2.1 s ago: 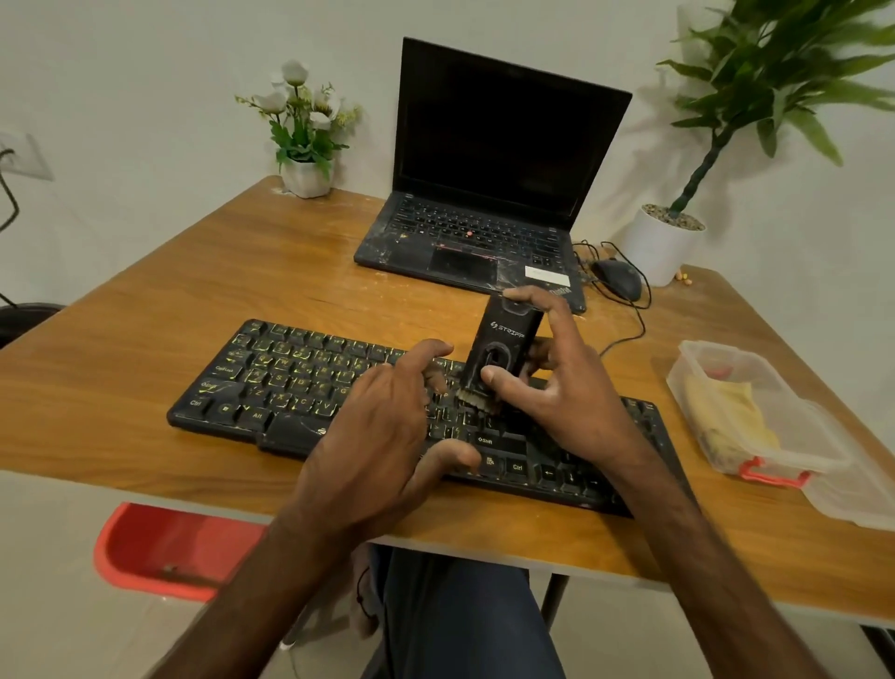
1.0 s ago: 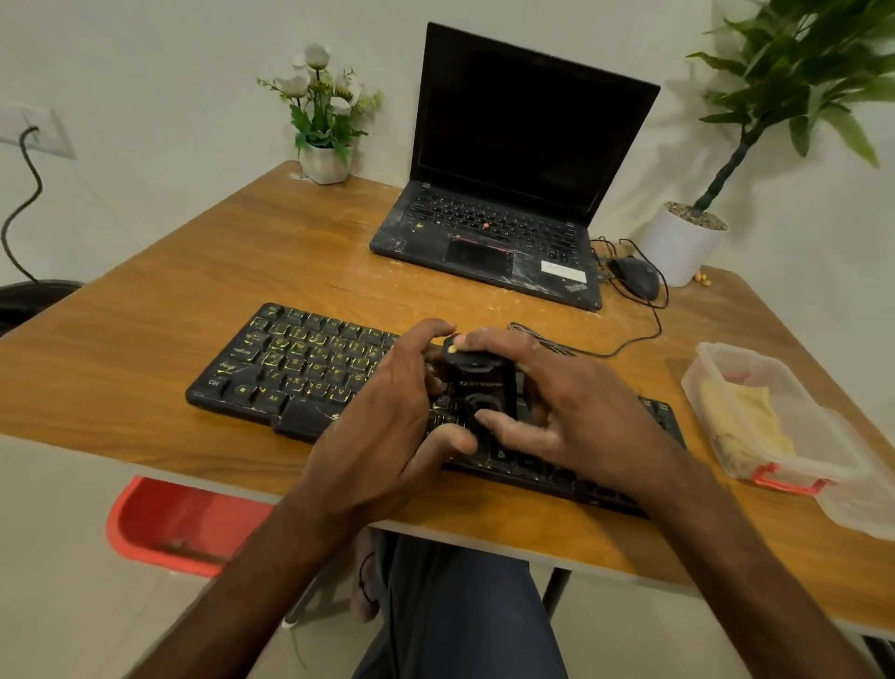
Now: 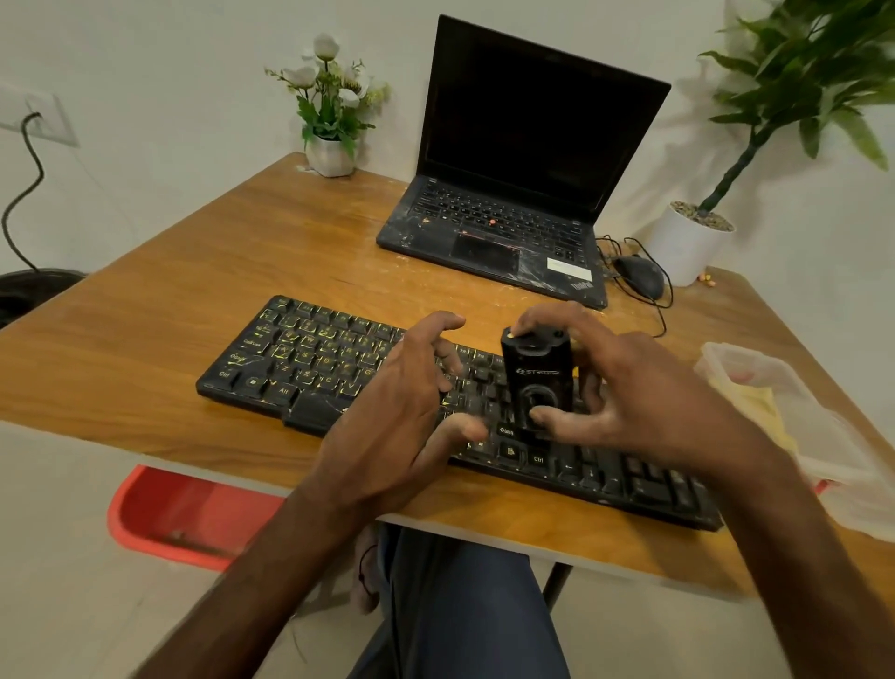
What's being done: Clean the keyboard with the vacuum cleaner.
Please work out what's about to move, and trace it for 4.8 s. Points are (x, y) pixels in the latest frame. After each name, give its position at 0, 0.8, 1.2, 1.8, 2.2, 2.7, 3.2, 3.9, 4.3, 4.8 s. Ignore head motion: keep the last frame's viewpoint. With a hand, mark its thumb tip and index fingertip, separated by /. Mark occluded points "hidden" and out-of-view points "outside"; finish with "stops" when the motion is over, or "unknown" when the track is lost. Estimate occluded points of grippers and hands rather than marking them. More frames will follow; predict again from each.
small black handheld keyboard cleaner: (538, 378) (528, 363) (506, 348) (503, 330) (491, 330) (472, 331) (483, 327) (523, 335) (521, 312) (509, 327)
left hand: (484, 412)/(470, 310) (485, 434)/(477, 323) (484, 430)/(430, 340) (484, 410)/(457, 317) (482, 403)/(464, 311) (496, 419)/(426, 315) (477, 407)/(457, 311) (488, 392)/(432, 298) (481, 419)/(471, 330) (488, 399)/(471, 314)
right hand: (532, 416)/(521, 324) (514, 394)/(519, 303) (497, 377)/(497, 288) (487, 360)/(500, 276) (483, 355)/(487, 270) (461, 359)/(465, 276) (468, 355)/(484, 274) (510, 361)/(515, 275) (509, 335)/(512, 263) (501, 354)/(508, 276)

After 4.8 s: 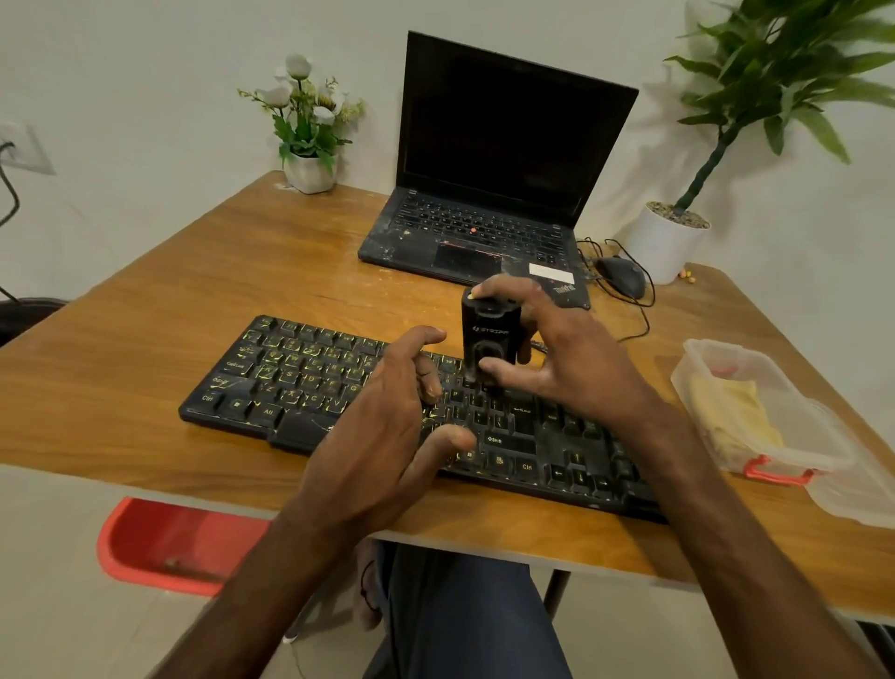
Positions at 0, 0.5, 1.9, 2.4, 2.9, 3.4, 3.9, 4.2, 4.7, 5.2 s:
small black handheld keyboard cleaner: (491, 335) (488, 323) (485, 340) (515, 343) (539, 347) (518, 340) (473, 325) (539, 346) (537, 362) (509, 378)
black keyboard with yellow lettering: (442, 414) (441, 414) (443, 415) (443, 417) (441, 417) (443, 417) (447, 414) (450, 418) (468, 409) (462, 403)
left hand: (470, 410)/(451, 325) (466, 423)/(451, 334) (466, 420)/(450, 332) (466, 415)/(443, 328) (461, 406)/(439, 322) (458, 409)/(441, 326) (458, 411)/(442, 327) (463, 423)/(450, 337) (368, 418)/(339, 317) (451, 460)/(426, 354)
right hand: (485, 362)/(487, 285) (479, 348)/(482, 276) (482, 358)/(470, 283) (508, 369)/(504, 290) (533, 371)/(531, 293) (511, 364)/(511, 286) (465, 350)/(469, 272) (527, 372)/(533, 294) (517, 388)/(560, 318) (497, 415)/(505, 330)

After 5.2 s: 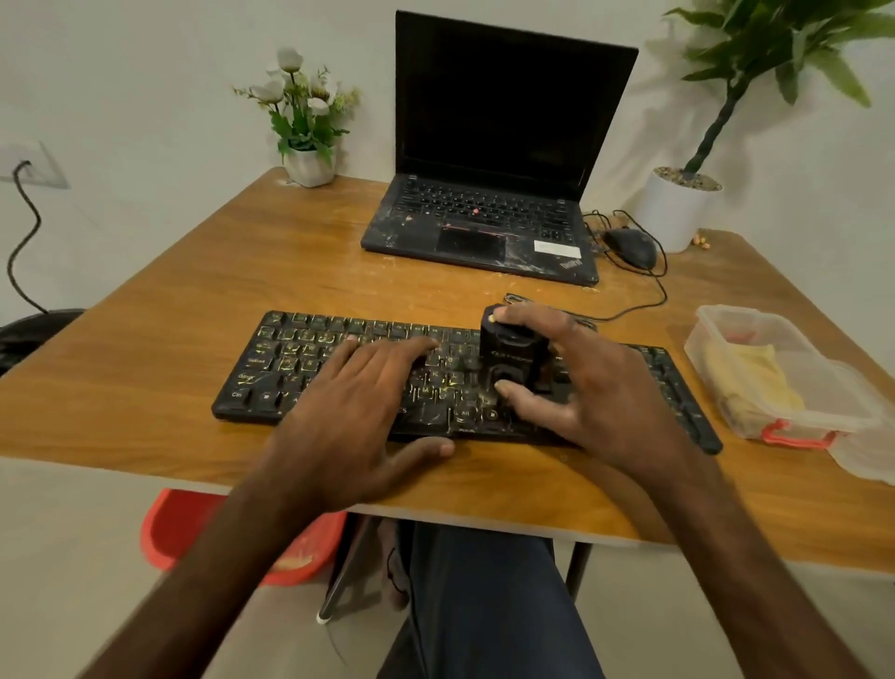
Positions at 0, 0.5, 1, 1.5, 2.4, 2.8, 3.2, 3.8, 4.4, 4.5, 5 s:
small black handheld keyboard cleaner: (510, 354) (489, 397) (475, 387) (492, 359) (495, 413) (467, 380) (445, 375) (458, 365) (456, 377) (474, 351) (464, 353)
left hand: (458, 438)/(430, 336) (462, 439)/(425, 336) (462, 441)/(423, 329) (460, 448)/(423, 327) (461, 447)/(419, 323) (460, 444)/(420, 324) (459, 440)/(416, 330) (461, 445)/(414, 319) (458, 447)/(412, 320) (461, 448)/(409, 314) (460, 444)/(407, 311)
right hand: (501, 391)/(503, 306) (487, 427)/(472, 337) (473, 413)/(464, 328) (482, 393)/(486, 306) (491, 445)/(482, 358) (461, 402)/(458, 316) (444, 401)/(435, 316) (448, 393)/(447, 309) (452, 402)/(445, 324) (466, 381)/(467, 301) (457, 386)/(460, 300)

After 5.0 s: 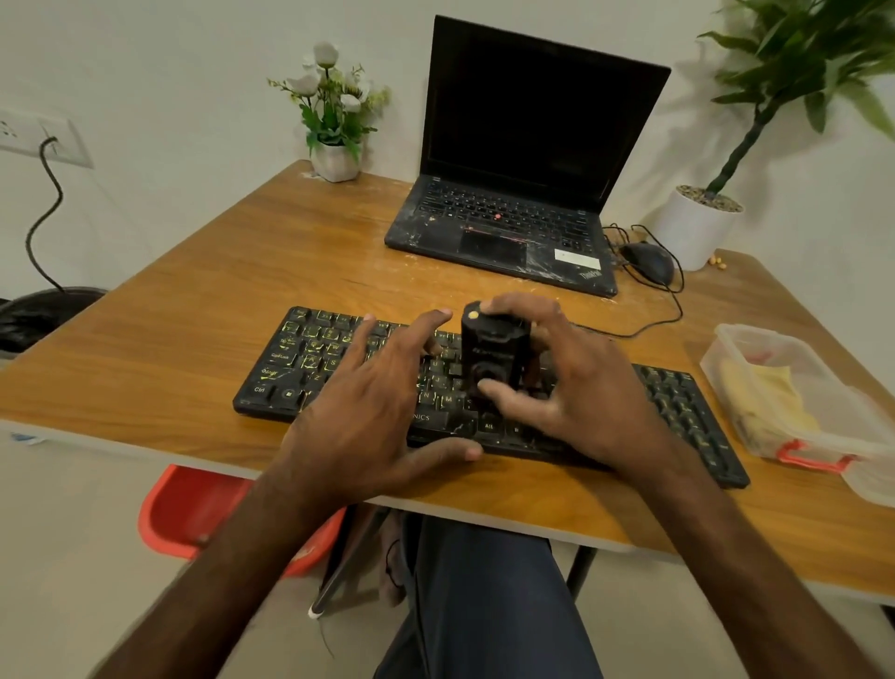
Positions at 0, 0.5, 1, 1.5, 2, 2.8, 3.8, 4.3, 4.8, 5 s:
small black handheld keyboard cleaner: (494, 353) (512, 303) (511, 346) (481, 402) (485, 391) (445, 384) (488, 396) (505, 402) (523, 398) (420, 420)
black keyboard with yellow lettering: (489, 393) (490, 393) (490, 393) (491, 393) (494, 396) (509, 401) stops
left hand: (485, 443)/(438, 309) (484, 440)/(436, 316) (483, 453)/(439, 309) (481, 461)/(442, 311) (453, 453)/(416, 307) (341, 450)/(317, 284) (344, 452)/(323, 296) stops
right hand: (484, 385)/(494, 301) (495, 330)/(522, 249) (499, 379)/(523, 289) (466, 439)/(485, 340) (468, 432)/(489, 336) (429, 423)/(439, 322) (472, 431)/(486, 330) (481, 434)/(516, 338) (496, 430)/(536, 339) (394, 463)/(426, 375)

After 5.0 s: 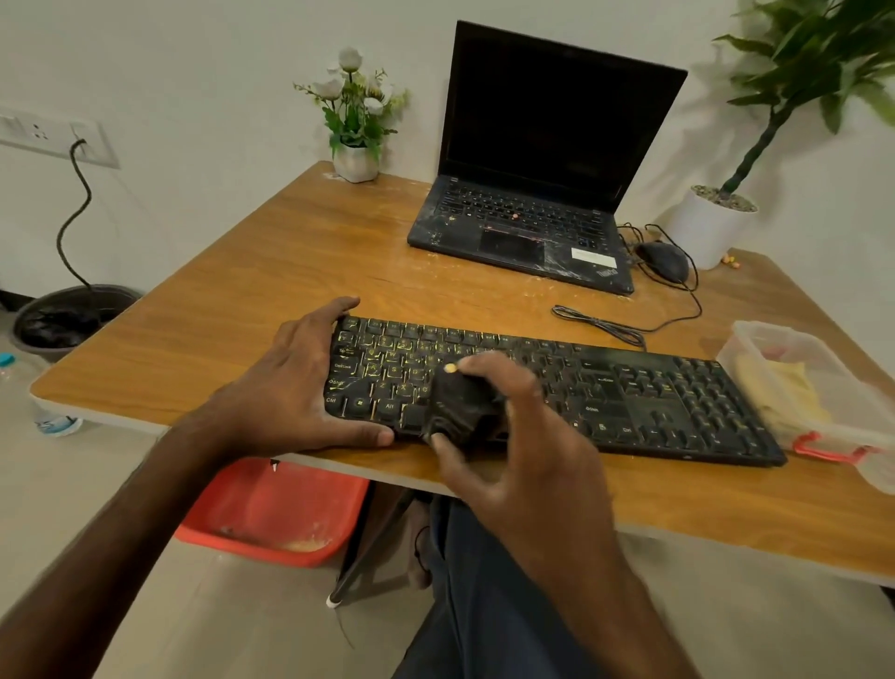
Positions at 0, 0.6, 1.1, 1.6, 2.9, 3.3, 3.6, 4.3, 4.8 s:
small black handheld keyboard cleaner: (461, 406) (446, 377) (433, 365) (361, 369) (325, 362) (411, 373) (417, 378) (555, 383) (548, 371)
black keyboard with yellow lettering: (540, 389) (541, 388) (544, 390) (548, 394) (557, 395) stops
left hand: (387, 442)/(357, 295) (386, 438)/(357, 295) (376, 445)/(361, 294) (357, 449)/(351, 290) (371, 426)/(370, 315) (365, 454)/(358, 294) (362, 459)/(356, 294) (362, 463)/(359, 292) (403, 459)/(389, 287)
right hand: (436, 446)/(470, 363) (418, 407)/(463, 325) (400, 387)/(451, 310) (349, 399)/(385, 311) (312, 403)/(344, 308) (380, 396)/(435, 310) (385, 403)/(438, 316) (519, 413)/(587, 323) (532, 402)/(556, 316)

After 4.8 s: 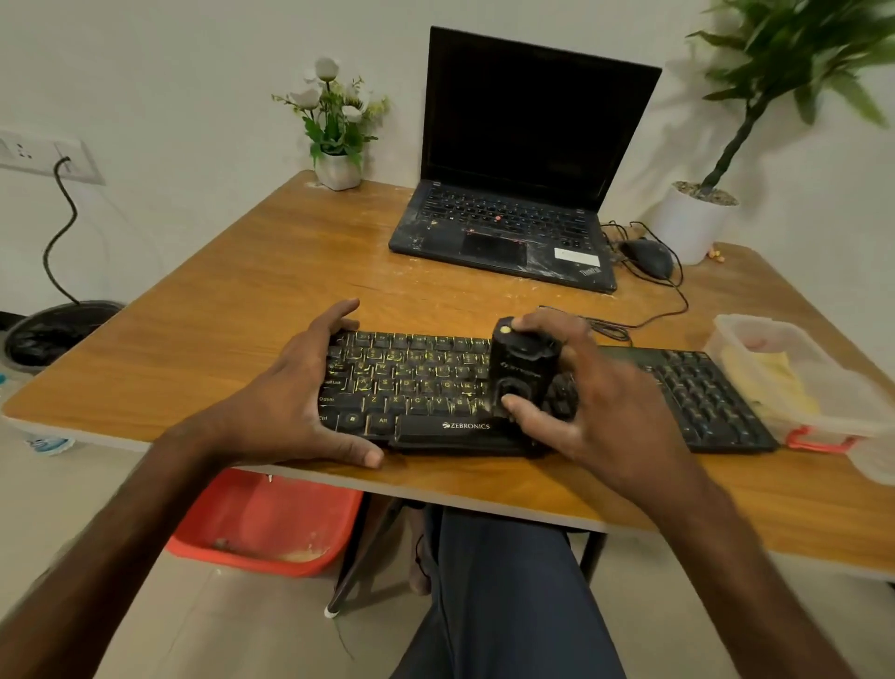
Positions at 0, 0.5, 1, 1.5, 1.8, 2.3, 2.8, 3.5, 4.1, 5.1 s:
small black handheld keyboard cleaner: (522, 374) (519, 385) (559, 340) (544, 352) (536, 319) (523, 337) (525, 355) (520, 347) (525, 335) (540, 355)
right hand: (507, 406)/(526, 318) (510, 417)/(523, 329) (540, 370)/(570, 291) (536, 382)/(550, 299) (521, 348)/(542, 272) (513, 367)/(528, 288) (513, 387)/(520, 301) (511, 378)/(518, 296) (515, 363)/(525, 280) (531, 382)/(532, 296)

